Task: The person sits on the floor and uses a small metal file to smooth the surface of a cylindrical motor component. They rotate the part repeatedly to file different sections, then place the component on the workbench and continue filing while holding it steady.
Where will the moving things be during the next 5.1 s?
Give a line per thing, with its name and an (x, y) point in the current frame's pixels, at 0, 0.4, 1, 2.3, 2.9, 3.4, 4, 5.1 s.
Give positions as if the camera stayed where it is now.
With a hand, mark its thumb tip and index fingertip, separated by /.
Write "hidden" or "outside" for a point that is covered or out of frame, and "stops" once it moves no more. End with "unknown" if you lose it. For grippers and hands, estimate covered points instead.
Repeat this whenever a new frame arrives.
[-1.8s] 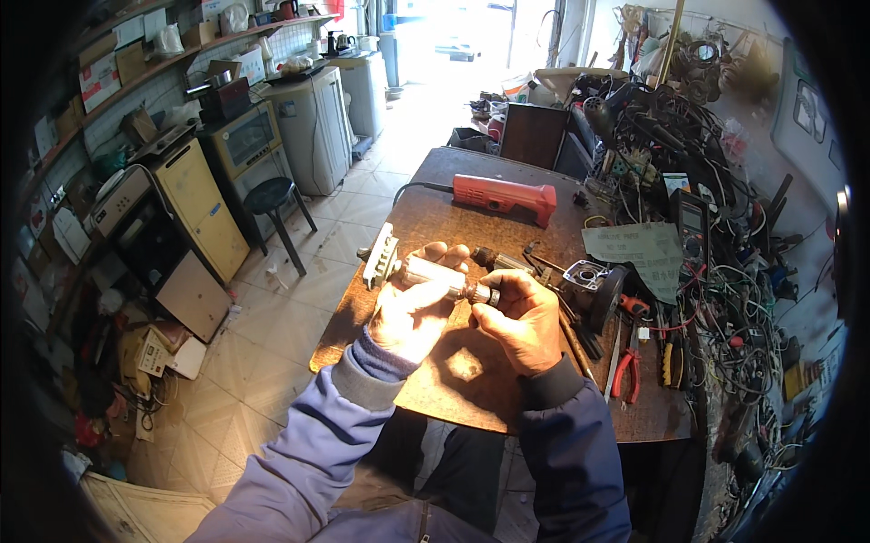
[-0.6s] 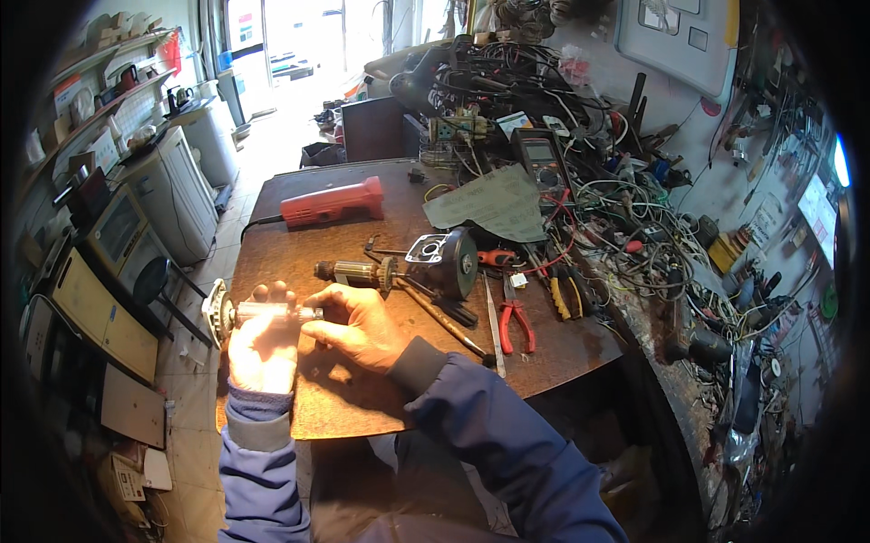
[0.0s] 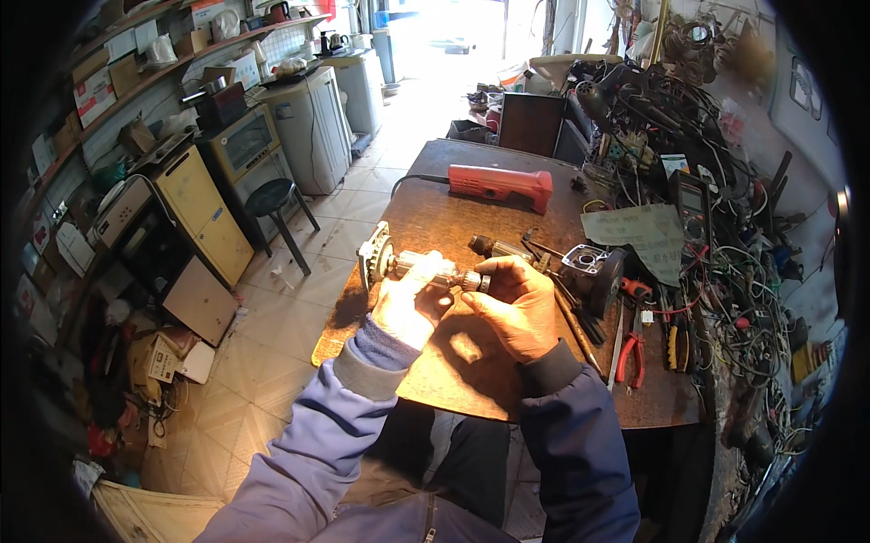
motor armature with metal end plate: (424, 269) (421, 268) (423, 264) (438, 278) (441, 286) stops
narrow gray abrasive strip: hidden hidden hidden (488, 262) (488, 262) (490, 267) (482, 275) (474, 283)
left hand: (427, 257)/(432, 259) (432, 263)/(431, 252) (432, 267)/(432, 247) (437, 292)/(447, 264) (442, 290)/(452, 268) (441, 289)/(446, 266) (440, 289)/(446, 264) (442, 295)/(449, 271)
right hand: (466, 299)/(476, 271) (465, 297)/(473, 271) (465, 295)/(474, 271) (467, 296)/(468, 279) (584, 246)/(588, 232) (504, 290)/(517, 286) (493, 288)/(494, 292) (487, 293)/(487, 306)

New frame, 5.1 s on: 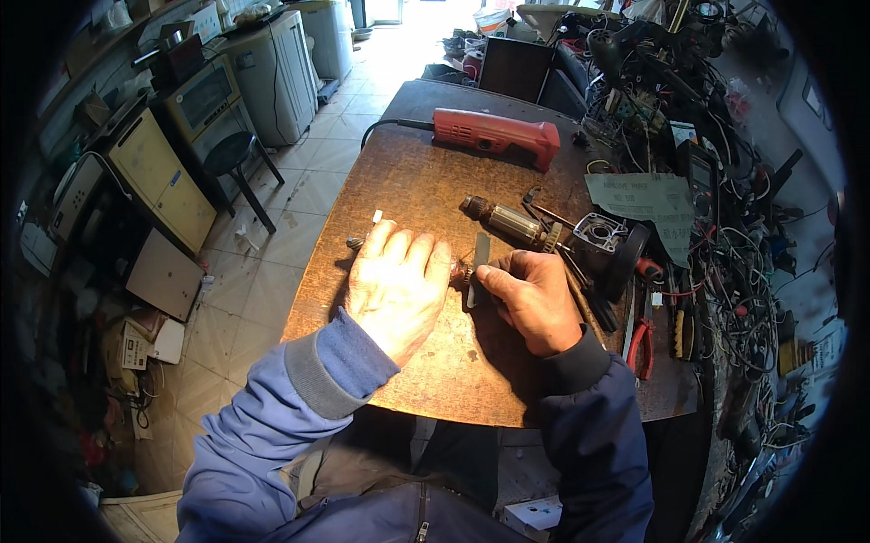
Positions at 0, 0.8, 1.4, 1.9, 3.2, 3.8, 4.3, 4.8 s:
left hand: (430, 275)/(439, 243) (438, 275)/(441, 250) (443, 285)/(442, 249) (435, 279)/(441, 238) (438, 300)/(441, 248) (443, 297)/(442, 251) stops

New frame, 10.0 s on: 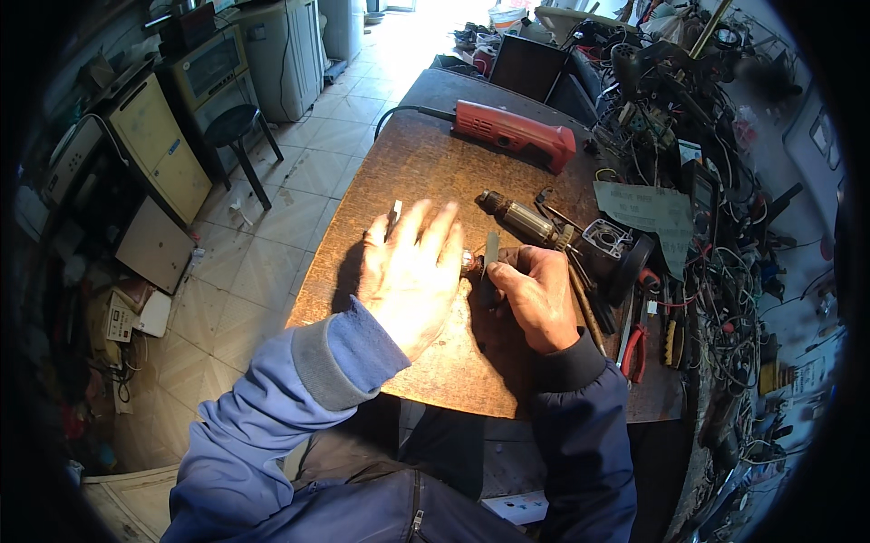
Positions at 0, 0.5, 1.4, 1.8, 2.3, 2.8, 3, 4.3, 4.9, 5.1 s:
left hand: (449, 268)/(452, 232) (448, 273)/(455, 237) (457, 292)/(462, 250) (459, 293)/(461, 241) (463, 294)/(460, 252) (464, 290)/(460, 246) (461, 288)/(458, 249) (461, 303)/(455, 254) (469, 299)/(463, 251) (458, 305)/(460, 252)

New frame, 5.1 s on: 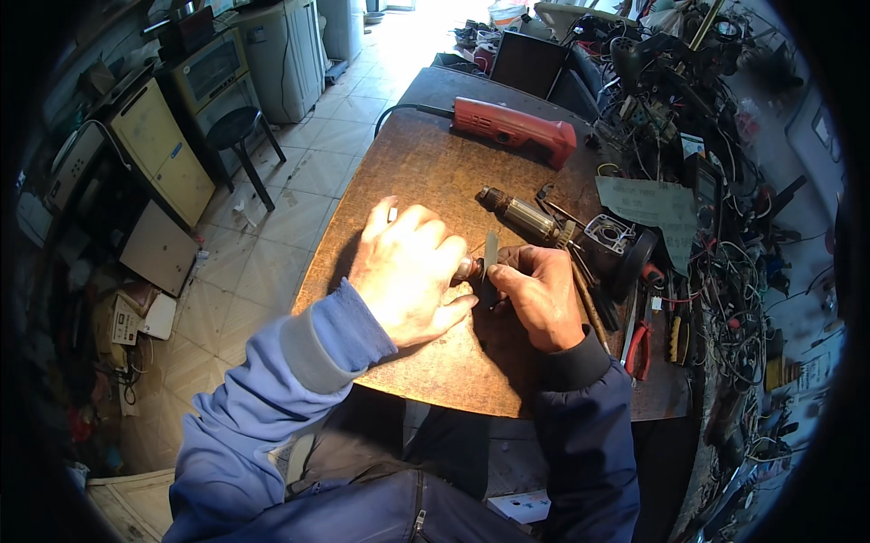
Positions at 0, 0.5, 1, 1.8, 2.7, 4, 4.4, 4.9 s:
narrow gray abrasive strip: (489, 266) (490, 265) (489, 264) (488, 266) (491, 263) (490, 264) (510, 251) (502, 252)
left hand: (458, 302)/(459, 249) (461, 304)/(465, 246) (472, 293)/(462, 248) (462, 293)/(459, 247) (472, 293)/(461, 247) (463, 295)/(461, 253) (453, 284)/(454, 251) (451, 277)/(450, 252)
right hand: (498, 271)/(498, 284) (501, 270)/(497, 282) (500, 269)/(497, 281) (495, 269)/(495, 283) (499, 269)/(497, 282) (497, 268)/(496, 280) (514, 251)/(513, 262) (509, 253)/(509, 253)

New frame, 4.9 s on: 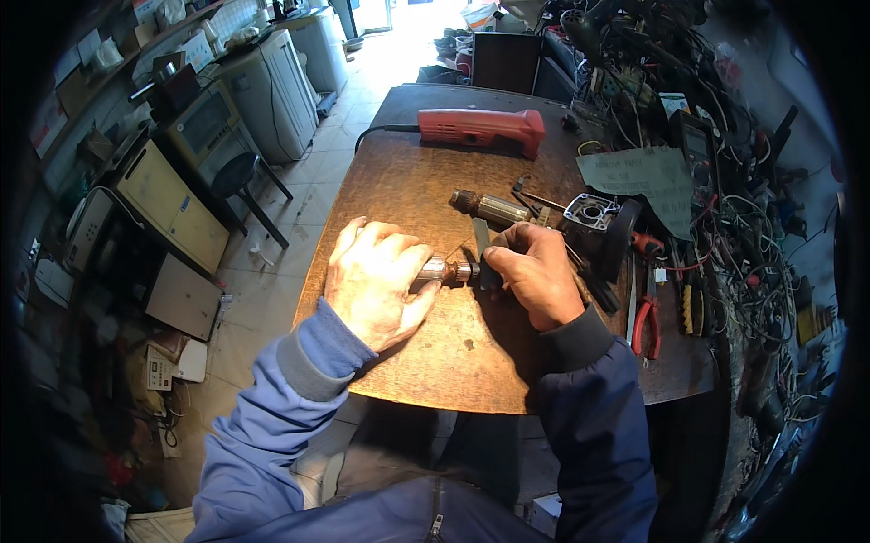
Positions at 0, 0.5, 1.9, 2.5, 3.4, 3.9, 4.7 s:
narrow gray abrasive strip: (484, 251) (484, 255) (477, 270) (472, 268) (475, 271) (476, 266) (477, 259)
right hand: (489, 250)/(492, 250) (491, 254)/(488, 249) (481, 273)/(483, 277) (476, 273)/(480, 278) (476, 274)/(477, 272) (476, 272)/(476, 269) (484, 263)/(472, 256)

